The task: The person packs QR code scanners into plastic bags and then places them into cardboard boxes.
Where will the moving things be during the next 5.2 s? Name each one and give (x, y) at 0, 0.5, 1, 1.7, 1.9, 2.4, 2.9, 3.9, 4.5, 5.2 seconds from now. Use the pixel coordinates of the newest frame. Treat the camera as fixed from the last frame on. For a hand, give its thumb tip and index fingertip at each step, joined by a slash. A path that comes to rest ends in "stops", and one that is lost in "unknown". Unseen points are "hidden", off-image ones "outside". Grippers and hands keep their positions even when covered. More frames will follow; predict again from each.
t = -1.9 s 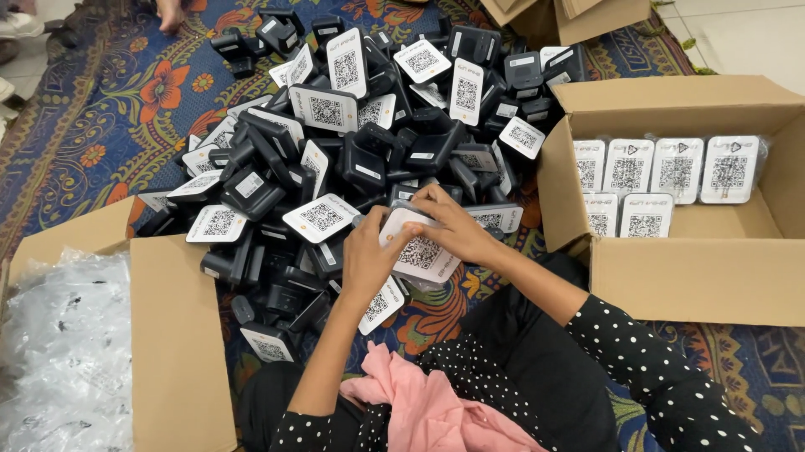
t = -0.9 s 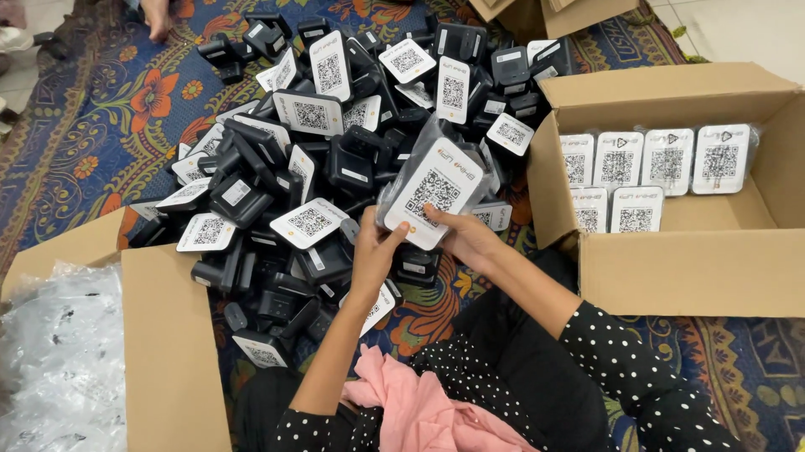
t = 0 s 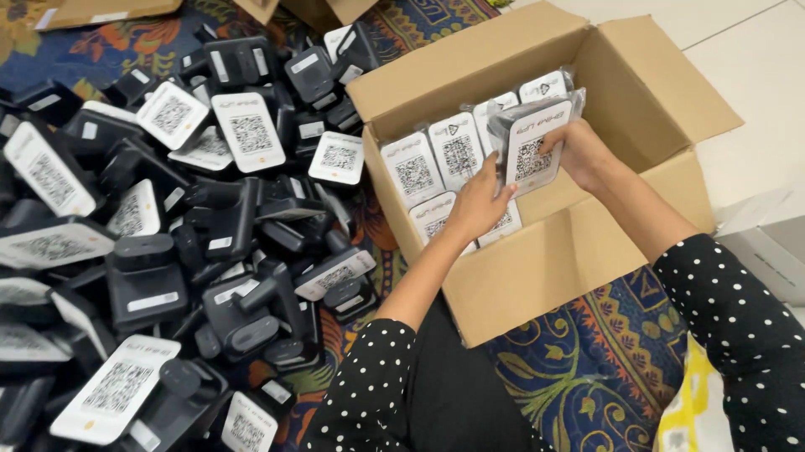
bagged QR code scanner: (535, 148) (537, 200) (534, 201) (530, 174) stops
clear plastic bag: hidden hidden hidden hidden hidden hidden hidden outside outside (285, 427)
left hand: (511, 184)/(491, 153) (472, 215)/(502, 186) (466, 219)/(496, 188) (358, 255)/(350, 232) (272, 319)/(260, 296) outside outside outside outside outside/(252, 426)
right hand: (543, 148)/(530, 125) (547, 205)/(540, 179) (525, 207)/(541, 190) (384, 218)/(379, 191) (273, 321)/(254, 298) outside outside (170, 403)/(141, 429) outside (265, 404)/(257, 414)

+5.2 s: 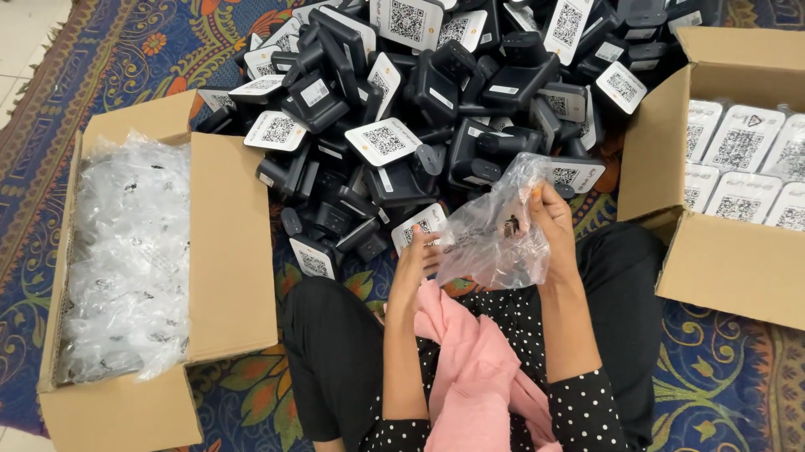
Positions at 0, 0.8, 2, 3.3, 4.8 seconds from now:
clear plastic bag: (497, 232) (441, 222) (487, 237) (433, 172) (459, 136)
black scanner with white QR face: (572, 176) (572, 176) (572, 176) (572, 176) (552, 176)
left hand: (411, 227)/(434, 231) (365, 229)/(366, 223) (408, 167)/(407, 157) (379, 97)/(360, 110) (459, 193)/(477, 164)
right hand: (536, 191)/(520, 195) (520, 188)/(517, 190) (522, 208)/(452, 185) (481, 214)/(497, 169) (526, 149)/(529, 166)

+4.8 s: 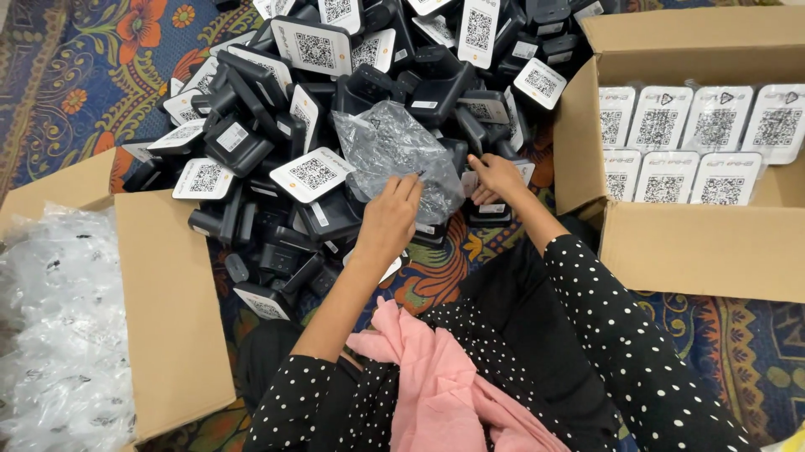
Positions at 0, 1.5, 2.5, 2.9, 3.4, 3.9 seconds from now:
clear plastic bag: (396, 157) (403, 145) (442, 122) (419, 132) (393, 160) (389, 176)
black scanner with white QR face: (501, 177) (482, 217) (458, 201) (448, 209) (415, 198) (403, 185)
left hand: (406, 214)/(419, 183) (416, 217)/(452, 173) (396, 203)/(372, 183) (413, 196)/(437, 189) (407, 216)/(410, 202) (394, 192)/(356, 178)
right hand: (470, 156)/(478, 171) (480, 217)/(488, 179) (475, 193)/(471, 177) (449, 201)/(470, 185) (463, 203)/(479, 201) (439, 180)/(437, 184)

